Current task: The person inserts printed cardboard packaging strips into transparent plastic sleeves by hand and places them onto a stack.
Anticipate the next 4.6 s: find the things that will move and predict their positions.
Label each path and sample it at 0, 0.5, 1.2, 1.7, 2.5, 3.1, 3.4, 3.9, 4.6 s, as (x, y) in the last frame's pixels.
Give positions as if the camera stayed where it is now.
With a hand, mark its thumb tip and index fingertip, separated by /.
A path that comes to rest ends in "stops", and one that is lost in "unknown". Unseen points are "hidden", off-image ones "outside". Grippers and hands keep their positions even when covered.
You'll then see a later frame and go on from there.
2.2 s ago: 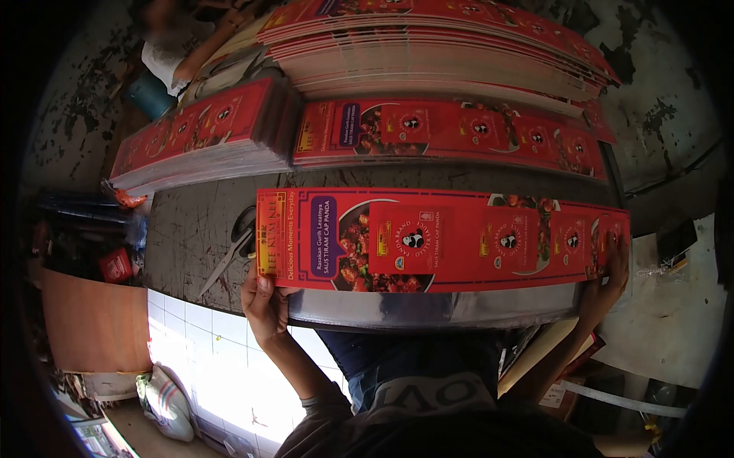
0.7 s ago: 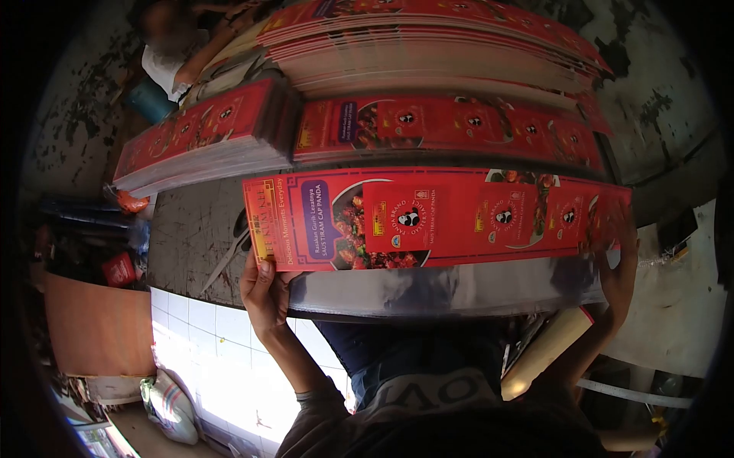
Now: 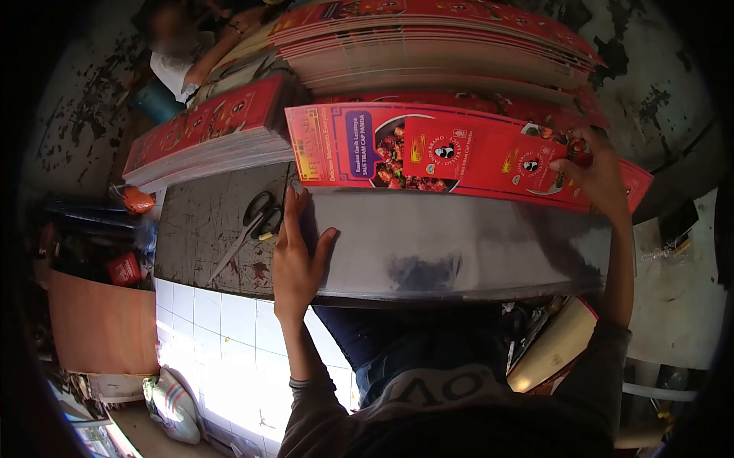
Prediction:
red printed cardboard strip: (473, 155) (445, 139) (435, 161) (460, 166) stops
transparent plastic sleeve: (456, 246) (461, 244) (450, 242) (440, 237) (431, 235) (440, 235) (441, 241) stops
left hand: (332, 229)/(290, 190) (322, 237)/(335, 213) (311, 236)/(310, 227) (294, 200)/(297, 187) (287, 199)/(285, 188) stops
right hand: (552, 168)/(567, 138) (511, 129)/(530, 108) (517, 165)/(532, 141) (529, 160)/(542, 143) (529, 162)/(550, 150) (530, 165)/(553, 151) (531, 165)/(553, 152) (532, 164)/(554, 151) (527, 163)/(542, 148)

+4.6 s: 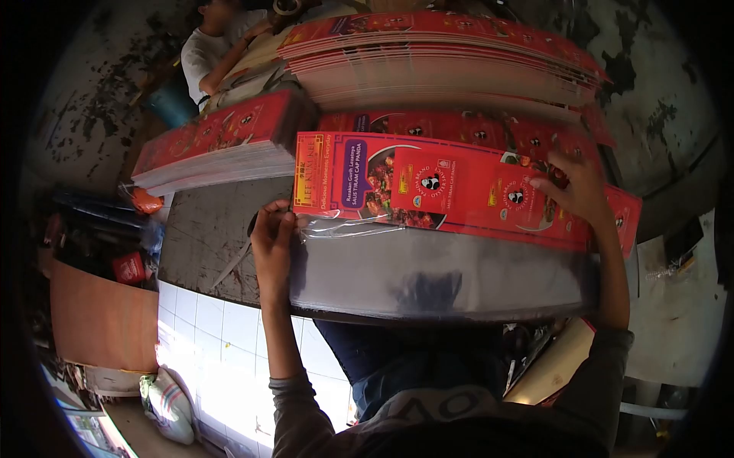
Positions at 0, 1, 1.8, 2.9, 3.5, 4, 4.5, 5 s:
red printed cardboard strip: (468, 188) (467, 186) (468, 211) stops
left hand: (289, 214)/(289, 204) (289, 212)/(287, 205) (286, 213)/(286, 205) (375, 214)/(376, 179) (375, 212)/(377, 181) (372, 210)/(375, 181) (348, 199)/(344, 173) (320, 182)/(316, 169)
right hand: (532, 184)/(548, 169) (535, 184)/(560, 173) (529, 199)/(555, 187) (518, 201)/(537, 194) (519, 199)/(537, 194) (503, 228)/(496, 177) (595, 230)/(602, 192) (609, 217)/(615, 195)

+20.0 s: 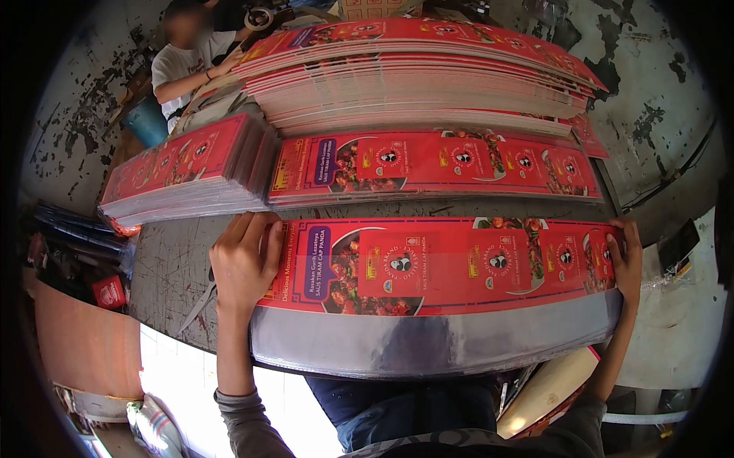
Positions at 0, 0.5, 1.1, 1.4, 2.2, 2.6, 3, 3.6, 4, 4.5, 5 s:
red printed cardboard strip: (446, 266) (446, 268) (446, 271) (447, 273) (447, 284) (447, 288) (448, 291) (449, 300) stops
right hand: (613, 235)/(614, 223) (613, 236)/(614, 224) (613, 235)/(614, 225) (613, 235)/(614, 227) (613, 234)/(616, 229) (613, 232)/(616, 229) (612, 234)/(617, 235) (611, 234)/(619, 238) (612, 236)/(618, 238) (614, 240)/(622, 243) (612, 240)/(621, 244)

